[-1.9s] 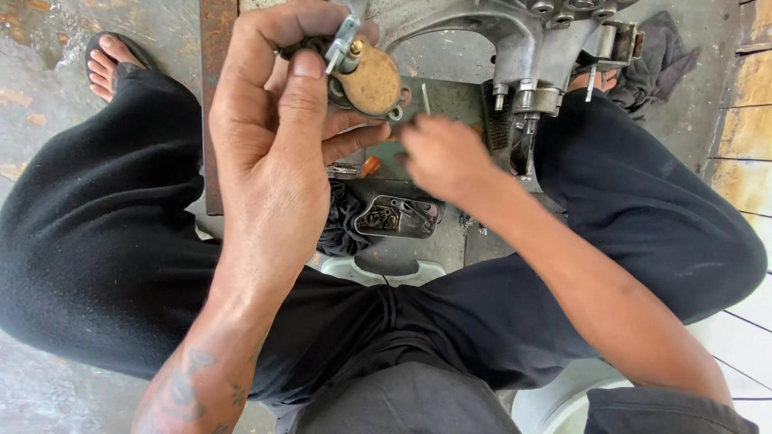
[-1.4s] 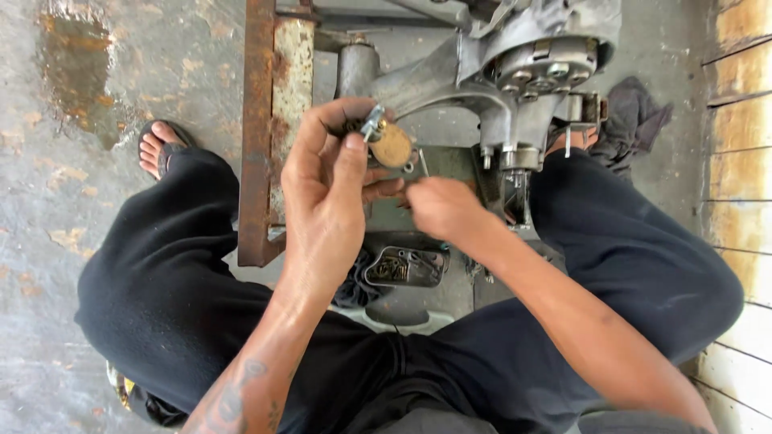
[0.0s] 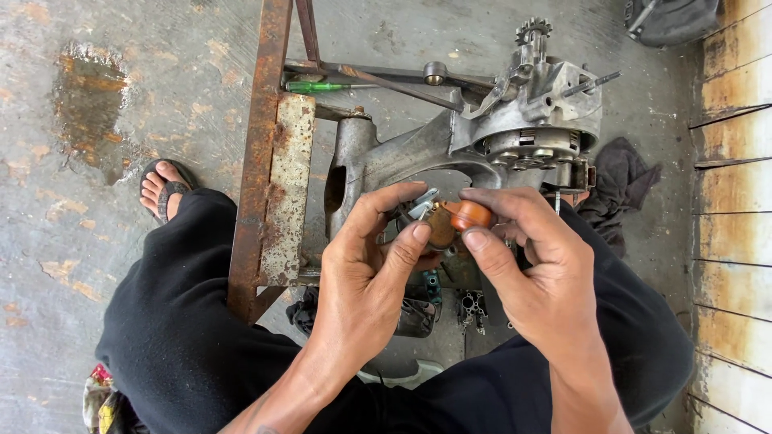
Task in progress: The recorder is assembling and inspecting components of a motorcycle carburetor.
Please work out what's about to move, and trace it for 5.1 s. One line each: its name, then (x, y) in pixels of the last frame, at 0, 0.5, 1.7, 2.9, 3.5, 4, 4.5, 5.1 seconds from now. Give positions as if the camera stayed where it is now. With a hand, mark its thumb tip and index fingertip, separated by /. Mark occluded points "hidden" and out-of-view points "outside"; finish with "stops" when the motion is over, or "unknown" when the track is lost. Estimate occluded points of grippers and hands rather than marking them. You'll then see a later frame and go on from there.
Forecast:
left hand: (427, 233)/(424, 187) (424, 234)/(420, 190) (432, 234)/(427, 190) (434, 241)/(441, 192) stops
right hand: (466, 240)/(465, 198) (448, 242)/(465, 195) (453, 239)/(468, 194) (453, 244)/(466, 200) (446, 244)/(463, 201) (456, 244)/(464, 201) (451, 243)/(463, 197) (447, 241)/(461, 195)

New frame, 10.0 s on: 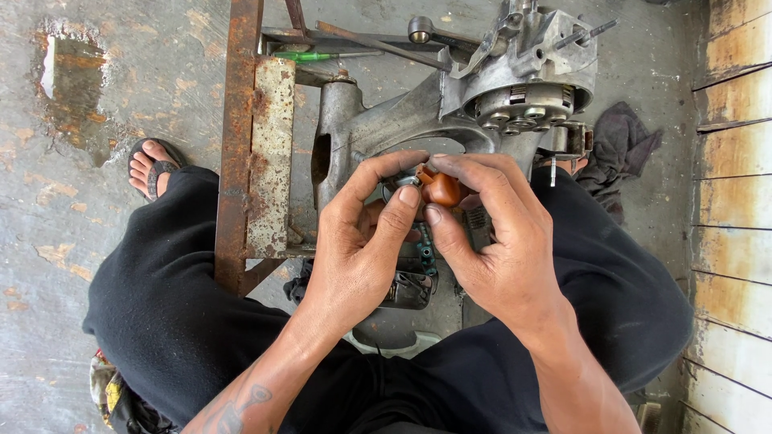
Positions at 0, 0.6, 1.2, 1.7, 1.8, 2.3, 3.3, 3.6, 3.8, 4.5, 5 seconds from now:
metal carburetor cover with tan gasket: (407, 184) (407, 184) (406, 186) (407, 186) (408, 185) (408, 186) (408, 186) (405, 186) (411, 189) (412, 194) (420, 195)
left hand: (415, 198)/(423, 160) (414, 199)/(424, 161) (416, 201)/(422, 161) (417, 202)/(424, 161) (417, 202)/(424, 160) (419, 205)/(425, 160) (418, 205)/(425, 160) (419, 202)/(425, 156) (423, 209)/(430, 165) (408, 221)/(427, 161) (412, 217)/(433, 162)

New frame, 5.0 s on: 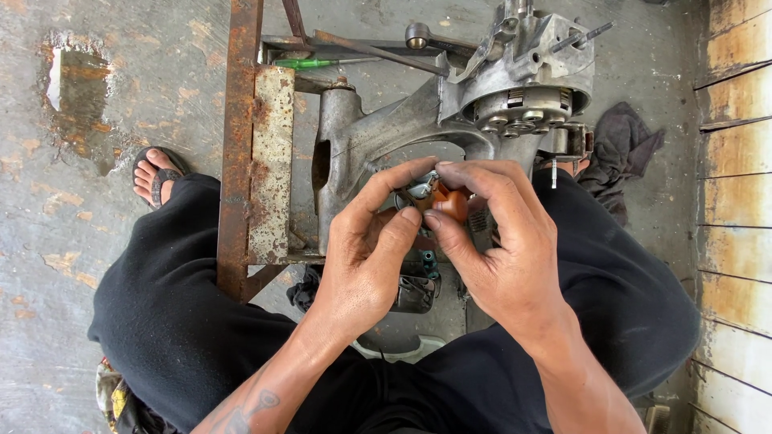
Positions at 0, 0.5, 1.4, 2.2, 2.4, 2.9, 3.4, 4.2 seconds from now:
left hand: (412, 220)/(432, 164) (407, 213)/(434, 164) (419, 220)/(437, 180) (414, 208)/(430, 169) (410, 207)/(428, 164) (410, 199)/(424, 156) (416, 204)/(433, 159) (428, 224)/(448, 178)
right hand: (430, 218)/(446, 171) (437, 204)/(444, 174) (434, 201)/(430, 188) (420, 219)/(472, 182) (423, 220)/(459, 201) (431, 214)/(453, 190) (435, 205)/(457, 166) (431, 203)/(438, 200)

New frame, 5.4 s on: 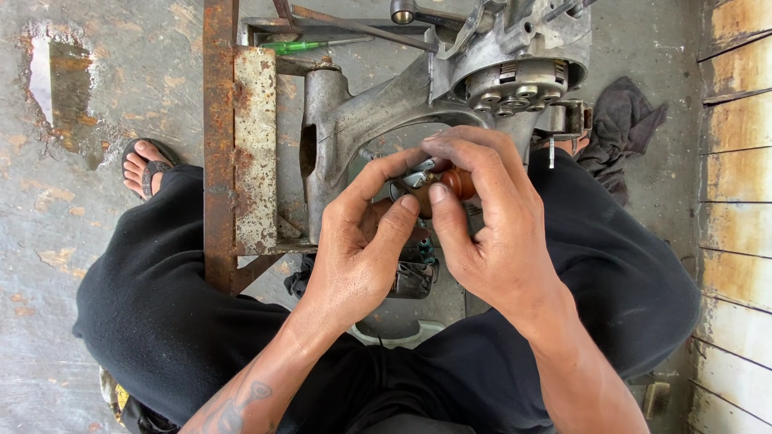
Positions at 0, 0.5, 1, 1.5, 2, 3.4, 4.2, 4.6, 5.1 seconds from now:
metal carburetor cover with tan gasket: (417, 190) (412, 185) (411, 181) (412, 184) (412, 182) (404, 185) stops
orange plastic carburetor float: (457, 183) (448, 183) (443, 186) (443, 183) (449, 186) (443, 190) (445, 205) (449, 214) (456, 223)
left hand: (413, 208)/(424, 156) (414, 208)/(424, 153) (410, 203)/(414, 144) (416, 208)/(425, 152) (414, 210)/(425, 151) (405, 192)/(416, 156) (412, 197)/(417, 156) stops
right hand: (440, 192)/(433, 146) (423, 195)/(430, 135) (431, 196)/(421, 130) (427, 200)/(435, 121) (423, 193)/(434, 138) (417, 200)/(421, 142) (418, 205)/(415, 144) (419, 208)/(419, 151) (420, 196)/(422, 164)

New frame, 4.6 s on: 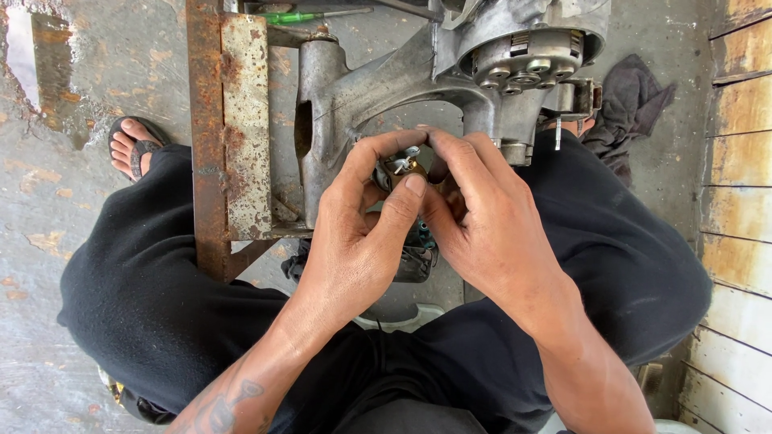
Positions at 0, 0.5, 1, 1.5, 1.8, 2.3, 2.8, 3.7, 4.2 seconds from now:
metal carburetor cover with tan gasket: (405, 170) (403, 170) (431, 186) (447, 195) (432, 188) (412, 176) (412, 178) (422, 190) (414, 186)
orange plastic carburetor float: (455, 203) (463, 212) (472, 223) (484, 237) (468, 231) (474, 158) (464, 166) (467, 141) (472, 140)
left hand: (417, 187)/(423, 138) (414, 188)/(423, 138) (448, 200)/(446, 159) (471, 216)/(462, 167) (466, 221)/(447, 150) (418, 182)/(423, 136) (403, 183)/(418, 135) (402, 176)/(405, 141) (397, 176)/(411, 147)
right hand: (422, 195)/(423, 134) (424, 183)/(426, 148) (454, 172)/(465, 115) (536, 179)/(487, 129) (486, 183)/(447, 200) (476, 161)/(457, 130) (431, 195)/(454, 142) (448, 167)/(477, 110) (452, 170)/(471, 112)

